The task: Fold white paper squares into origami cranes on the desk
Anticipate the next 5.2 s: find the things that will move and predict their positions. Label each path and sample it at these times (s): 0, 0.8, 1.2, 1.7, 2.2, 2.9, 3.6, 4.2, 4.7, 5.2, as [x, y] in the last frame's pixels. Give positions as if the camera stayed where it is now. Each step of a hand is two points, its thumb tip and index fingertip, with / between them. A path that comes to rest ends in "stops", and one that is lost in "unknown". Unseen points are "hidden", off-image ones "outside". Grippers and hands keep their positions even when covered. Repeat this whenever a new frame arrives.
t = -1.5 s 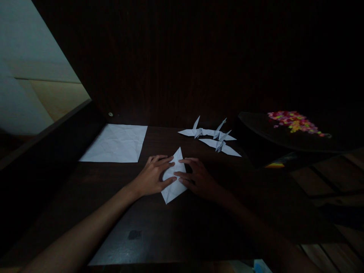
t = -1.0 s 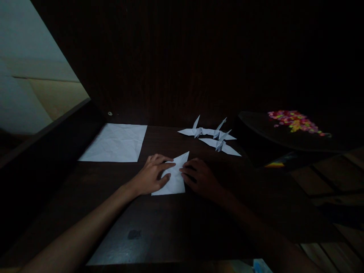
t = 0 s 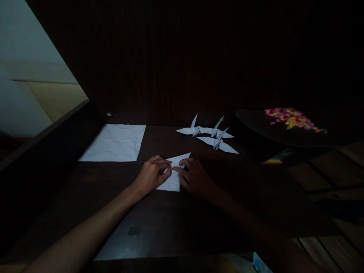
partly folded white origami paper: [172, 174] [168, 164] [168, 163] [169, 162] [169, 163] [168, 163] [167, 159] [170, 173] [174, 175] [172, 168]
left hand: [172, 170]/[175, 170] [162, 170]/[173, 165] [171, 174]/[174, 165] [171, 179]/[174, 163] [171, 175]/[175, 163] [171, 174]/[177, 169] [165, 157]/[166, 157] [169, 162]/[172, 158] [172, 166]/[175, 163] [169, 160]/[171, 157]
right hand: [179, 177]/[173, 169] [182, 174]/[174, 164] [182, 174]/[176, 163] [185, 171]/[178, 162] [184, 169]/[178, 163] [182, 171]/[179, 170] [198, 163]/[202, 148] [183, 167]/[184, 163] [183, 167]/[183, 164] [184, 166]/[185, 158]

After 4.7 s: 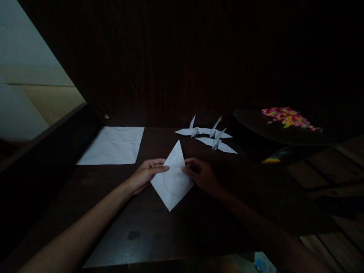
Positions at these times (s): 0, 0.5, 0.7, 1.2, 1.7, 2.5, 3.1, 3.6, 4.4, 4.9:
partly folded white origami paper: [173, 177] [171, 169] [171, 170] [170, 173] [170, 177] [170, 181] [176, 172] stops
left hand: [171, 168]/[174, 165] [168, 162]/[170, 159] [168, 163]/[171, 157] [169, 167]/[171, 159] [170, 164]/[172, 166] [171, 165]/[166, 174] [166, 165]/[162, 149] [167, 185]/[172, 168] [164, 188]/[172, 162] [164, 185]/[171, 162]
right hand: [182, 168]/[182, 165] [183, 167]/[184, 159] [182, 168]/[183, 161] [182, 168]/[182, 166] [180, 171]/[182, 171] [179, 174]/[181, 175] [186, 164]/[183, 164] [189, 176]/[178, 164] [185, 187]/[176, 161] [183, 187]/[177, 159]

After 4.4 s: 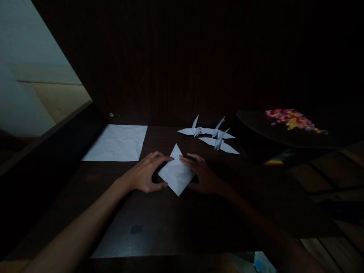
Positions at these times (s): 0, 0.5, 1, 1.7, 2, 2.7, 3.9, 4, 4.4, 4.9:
left hand: [166, 185]/[174, 160] [167, 183]/[174, 161] [171, 178]/[174, 161] [168, 162]/[169, 156] [169, 164]/[170, 154] [169, 163]/[170, 155] [167, 173]/[172, 157] [168, 174]/[172, 157] [171, 175]/[175, 162] [175, 185]/[177, 167]
right hand: [187, 185]/[179, 159] [185, 185]/[180, 158] [184, 179]/[181, 157] [187, 168]/[184, 155] [186, 168]/[183, 159] [185, 169]/[183, 161] [182, 175]/[182, 171] stops

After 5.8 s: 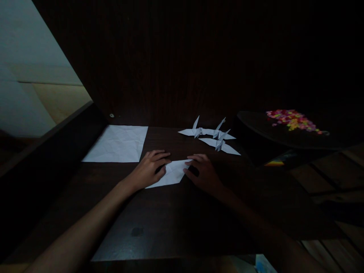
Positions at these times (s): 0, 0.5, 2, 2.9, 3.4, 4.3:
left hand: [165, 168]/[173, 163] [168, 172]/[175, 170] [173, 175]/[174, 176] [174, 189]/[180, 174] [174, 188]/[180, 175] [174, 181]/[180, 175]
right hand: [185, 171]/[185, 166] [185, 173]/[191, 175] [184, 176]/[175, 169] [185, 175]/[177, 165] [185, 175]/[177, 169] [185, 176]/[177, 168]

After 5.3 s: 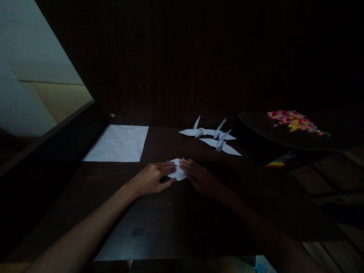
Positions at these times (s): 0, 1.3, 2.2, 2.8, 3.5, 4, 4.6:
left hand: [175, 181]/[180, 171] [170, 176]/[180, 169] [174, 172]/[180, 170] [175, 169]/[177, 172] [164, 158]/[163, 165] [173, 172]/[178, 170] [173, 173]/[177, 170]
right hand: [186, 175]/[176, 166] [185, 178]/[178, 165] [189, 170]/[184, 160] [184, 175]/[180, 164] [183, 175]/[178, 169] stops

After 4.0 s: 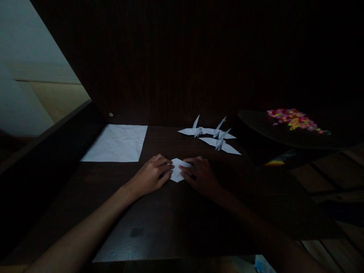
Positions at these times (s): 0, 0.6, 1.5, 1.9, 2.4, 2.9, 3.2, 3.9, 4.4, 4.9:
left hand: [172, 172]/[177, 170] [172, 173]/[177, 170] [172, 173]/[179, 162] [172, 177]/[181, 172] [176, 186]/[181, 172] [175, 178]/[181, 174] [175, 179]/[180, 177] [169, 173]/[179, 168] [170, 179]/[179, 175] [168, 182]/[178, 174]
right hand: [183, 174]/[179, 168] [183, 174]/[177, 169] [183, 174]/[178, 169] [184, 175]/[177, 169] [182, 183]/[177, 173] [184, 175]/[177, 169] [184, 175]/[180, 174] [183, 175]/[180, 171] [186, 178]/[179, 175] [186, 182]/[179, 174]

